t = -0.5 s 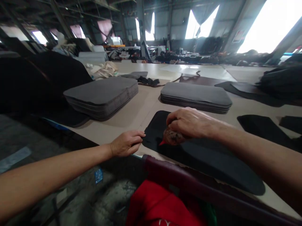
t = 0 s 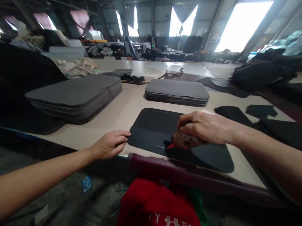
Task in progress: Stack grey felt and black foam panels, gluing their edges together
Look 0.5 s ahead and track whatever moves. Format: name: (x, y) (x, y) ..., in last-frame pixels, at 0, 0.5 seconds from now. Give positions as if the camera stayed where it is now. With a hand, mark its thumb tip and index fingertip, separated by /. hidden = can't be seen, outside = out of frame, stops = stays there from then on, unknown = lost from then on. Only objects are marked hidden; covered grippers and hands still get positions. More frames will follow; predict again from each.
glue bottle with red nozzle: (184, 140) (230, 153)
right hand: (183, 128)/(180, 133) (235, 138)/(226, 145)

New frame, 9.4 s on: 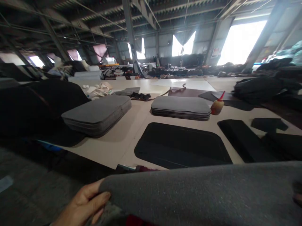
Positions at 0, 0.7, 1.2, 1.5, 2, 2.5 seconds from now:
grey felt panel: (208, 198) (191, 149) (181, 139) (177, 144) (178, 147) (177, 148)
left hand: (112, 193)/(116, 192) (135, 138)/(139, 130) (144, 126)/(143, 126) (143, 129)/(142, 130) (144, 131)/(143, 132) (145, 136)/(143, 136)

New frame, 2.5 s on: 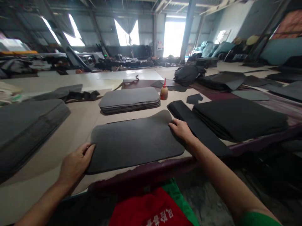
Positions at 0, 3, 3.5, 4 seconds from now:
left hand: (93, 146)/(94, 146) (124, 141)/(123, 139) (122, 141)/(120, 137) (122, 141)/(120, 138)
right hand: (169, 124)/(169, 126) (169, 128)/(170, 132) (169, 124)/(171, 124) (163, 128)/(164, 130)

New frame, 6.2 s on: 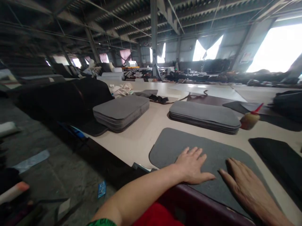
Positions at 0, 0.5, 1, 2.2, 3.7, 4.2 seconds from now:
left hand: (218, 178)/(207, 156) (185, 168)/(173, 147) (163, 170)/(153, 151) (244, 196)/(242, 177) (165, 173)/(154, 150) (156, 179)/(151, 152)
right hand: (228, 177)/(222, 166) (230, 181)/(222, 169) (224, 173)/(225, 163) (261, 165)/(252, 161) (230, 170)/(224, 160) (206, 181)/(205, 162)

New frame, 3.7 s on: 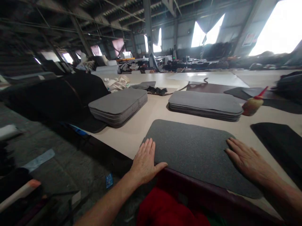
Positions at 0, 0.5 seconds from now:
left hand: (167, 163)/(155, 143) (158, 169)/(152, 145)
right hand: (231, 156)/(225, 147) (208, 169)/(206, 151)

